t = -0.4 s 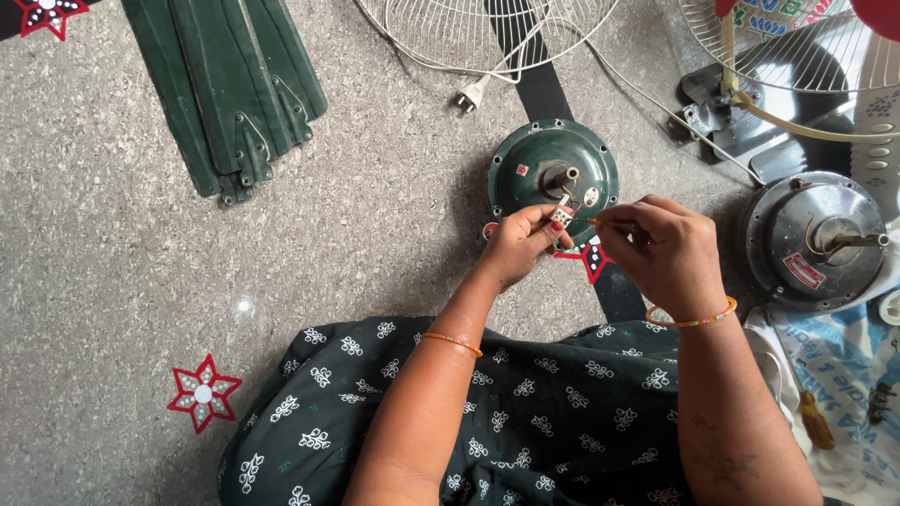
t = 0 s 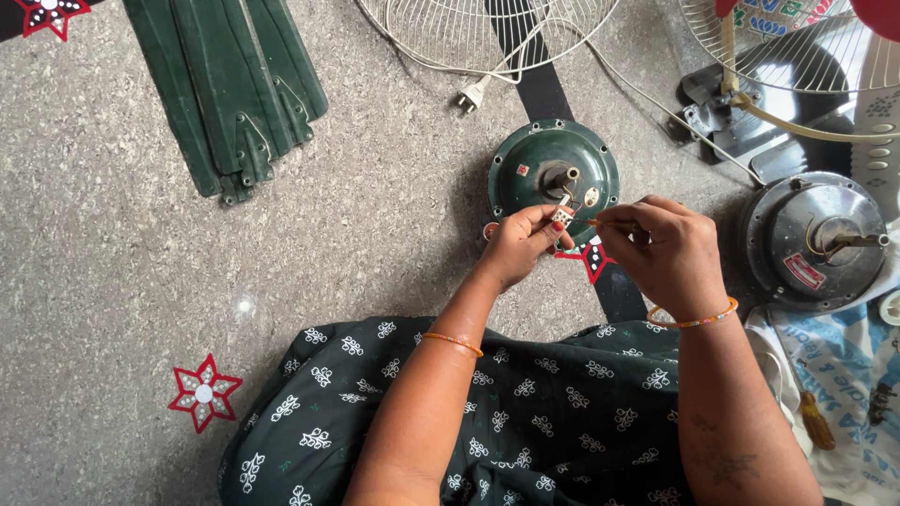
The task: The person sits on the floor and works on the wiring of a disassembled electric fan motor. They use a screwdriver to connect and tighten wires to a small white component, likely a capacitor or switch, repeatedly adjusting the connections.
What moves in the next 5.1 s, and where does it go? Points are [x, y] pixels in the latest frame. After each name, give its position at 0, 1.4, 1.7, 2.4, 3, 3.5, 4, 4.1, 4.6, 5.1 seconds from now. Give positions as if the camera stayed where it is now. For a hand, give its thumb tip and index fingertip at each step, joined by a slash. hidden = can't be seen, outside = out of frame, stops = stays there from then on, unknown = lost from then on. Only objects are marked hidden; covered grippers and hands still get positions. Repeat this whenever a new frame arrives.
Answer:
right hand: [604, 229]/[601, 216] [603, 231]/[608, 215] [605, 230]/[608, 216] [603, 233]/[605, 219] [605, 231]/[607, 219] [597, 232]/[603, 220] [587, 229]/[603, 224] [591, 229]/[598, 217] [598, 224]/[615, 229] [601, 230]/[622, 234]

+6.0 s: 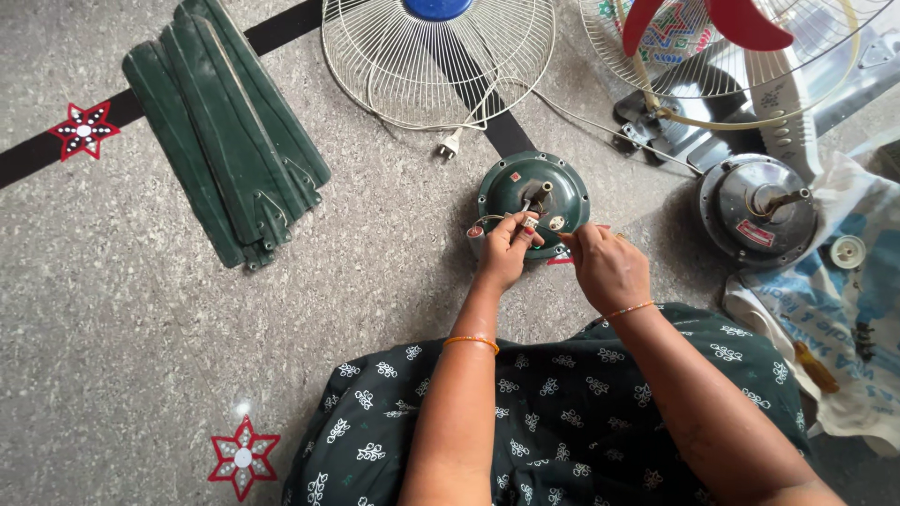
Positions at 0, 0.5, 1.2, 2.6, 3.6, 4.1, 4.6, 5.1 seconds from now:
right hand: [563, 237]/[584, 242] [562, 234]/[578, 238] [566, 233]/[579, 236] [575, 232]/[571, 217] [577, 229]/[571, 217] [574, 229]/[570, 219] [568, 238]/[577, 231] [570, 238]/[571, 232]

